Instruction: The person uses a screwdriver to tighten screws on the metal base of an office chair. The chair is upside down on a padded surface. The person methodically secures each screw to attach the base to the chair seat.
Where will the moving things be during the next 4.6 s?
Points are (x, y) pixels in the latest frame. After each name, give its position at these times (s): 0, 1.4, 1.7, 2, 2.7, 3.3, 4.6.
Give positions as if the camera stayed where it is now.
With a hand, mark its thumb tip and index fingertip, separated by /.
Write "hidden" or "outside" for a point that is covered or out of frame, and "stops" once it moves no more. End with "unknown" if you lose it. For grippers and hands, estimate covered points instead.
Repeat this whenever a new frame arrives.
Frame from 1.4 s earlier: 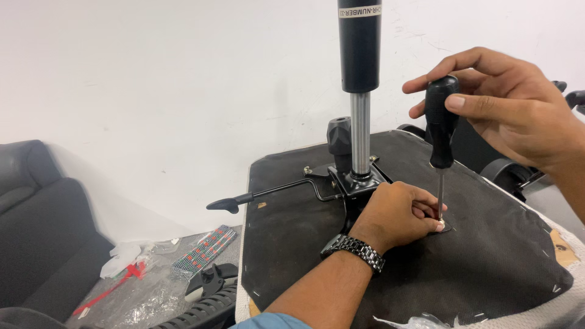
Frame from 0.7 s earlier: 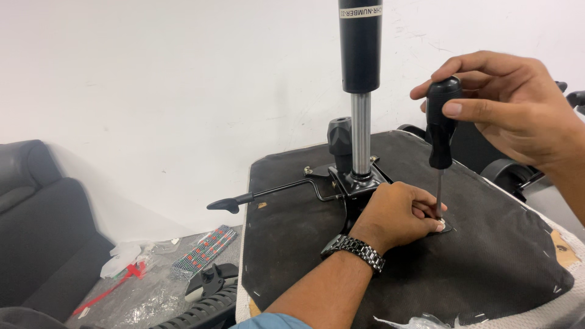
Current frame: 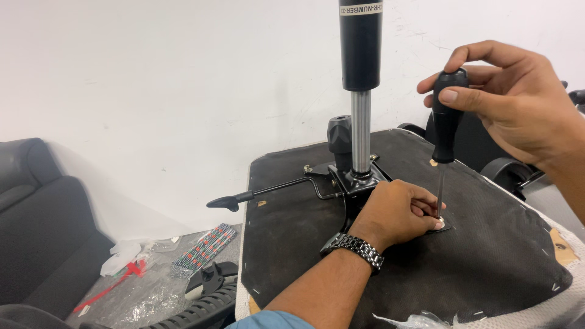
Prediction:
left hand: (443, 228)/(440, 210) (444, 229)/(432, 209) (450, 226)/(436, 212) (438, 225)/(434, 214) (444, 227)/(434, 220) (451, 230)/(438, 223) (453, 234)/(437, 225)
right hand: (445, 93)/(442, 72) (448, 104)/(436, 74) (438, 109)/(435, 76) (453, 101)/(440, 72) (459, 97)/(448, 68) (437, 116)/(435, 78) (434, 125)/(433, 87)

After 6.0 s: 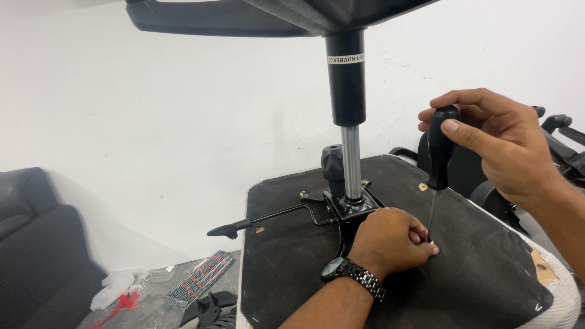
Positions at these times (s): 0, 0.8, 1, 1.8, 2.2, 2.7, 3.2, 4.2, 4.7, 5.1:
black-handled screwdriver: (439, 172) (436, 173) (433, 171) (432, 168) (427, 169) (429, 169) (432, 170) (428, 169) (433, 167) (433, 168)
right hand: (444, 126)/(433, 105) (441, 133)/(430, 110) (439, 134)/(426, 107) (445, 131)/(429, 99) (434, 137)/(422, 102) (438, 132)/(423, 103) (429, 137)/(430, 113) (438, 128)/(427, 104) (431, 126)/(432, 105) (432, 123)/(431, 108)

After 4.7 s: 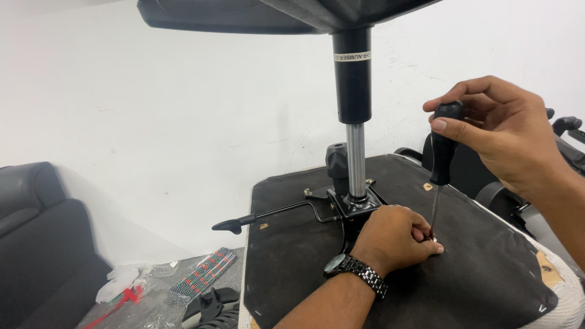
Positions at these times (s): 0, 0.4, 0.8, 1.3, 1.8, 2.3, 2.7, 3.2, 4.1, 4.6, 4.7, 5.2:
right hand: (441, 127)/(441, 105) (441, 124)/(441, 108) (430, 132)/(431, 110) (429, 134)/(432, 112) (432, 128)/(431, 109) (445, 115)/(433, 103) (433, 123)/(427, 107) (435, 124)/(427, 100) (431, 125)/(428, 107) (445, 114)/(427, 102) (443, 113)/(423, 106) (430, 120)/(422, 110)

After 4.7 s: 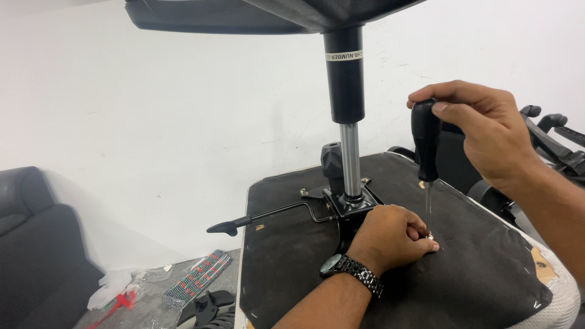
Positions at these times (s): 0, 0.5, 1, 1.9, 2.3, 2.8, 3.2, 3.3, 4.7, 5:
right hand: (435, 110)/(415, 103) (421, 118)/(413, 108) (436, 106)/(420, 101) (421, 121)/(416, 102) (419, 122)/(412, 104) (431, 115)/(413, 96) (430, 118)/(411, 102) (418, 123)/(409, 102) (411, 133)/(404, 108) (405, 140)/(399, 101)

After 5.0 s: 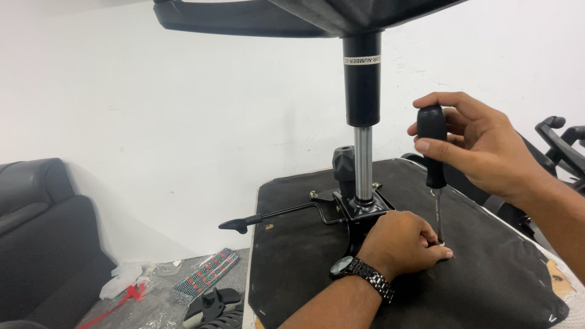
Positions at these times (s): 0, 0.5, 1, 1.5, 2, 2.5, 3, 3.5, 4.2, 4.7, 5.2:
black-handled screwdriver: (435, 173) (467, 144) (453, 167) (435, 189) (433, 213) (428, 213) stops
left hand: (449, 259)/(431, 251) (444, 255)/(428, 249) (439, 253)/(438, 241) (444, 254)/(438, 244) (443, 251)/(436, 247) (450, 253)/(420, 250) (449, 250)/(423, 250) (447, 251)/(421, 253) (453, 255)/(423, 242) (441, 246)/(418, 255) (452, 268)/(421, 253)
right hand: (420, 147)/(416, 108) (463, 106)/(487, 64) (456, 146)/(509, 133) (449, 194)/(459, 180) (443, 223)/(451, 213) (434, 211)/(446, 212) (439, 207)/(449, 215) (438, 210)/(447, 214) (438, 211)/(445, 218) (437, 217)/(442, 219) (430, 241)/(441, 235)

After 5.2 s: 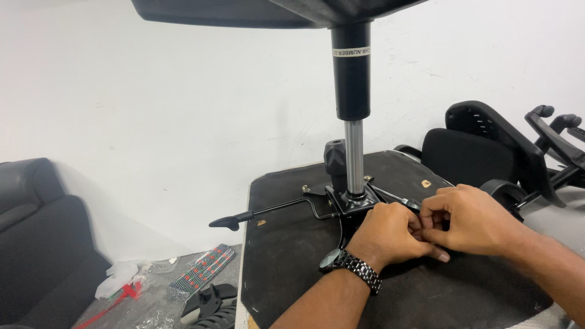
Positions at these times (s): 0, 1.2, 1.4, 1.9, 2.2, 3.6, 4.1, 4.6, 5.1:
small silver screw: hidden (430, 241) (433, 237) (430, 238) (435, 218) (422, 201) (414, 198) (395, 201) (375, 204)
left hand: (446, 261)/(416, 246) (437, 260)/(414, 243) (437, 258)/(416, 242) (436, 258)/(416, 240) (437, 256)/(424, 242) (415, 211)/(415, 199) (409, 198)/(407, 189) (405, 198)/(405, 189) (370, 201)/(372, 189)
right hand: (424, 234)/(435, 228) (436, 240)/(431, 239) (440, 238)/(432, 239) (436, 234)/(436, 235) (440, 215)/(437, 214) (425, 193)/(427, 193) (417, 200)/(417, 192) (403, 203)/(403, 198) (377, 248)/(379, 220)

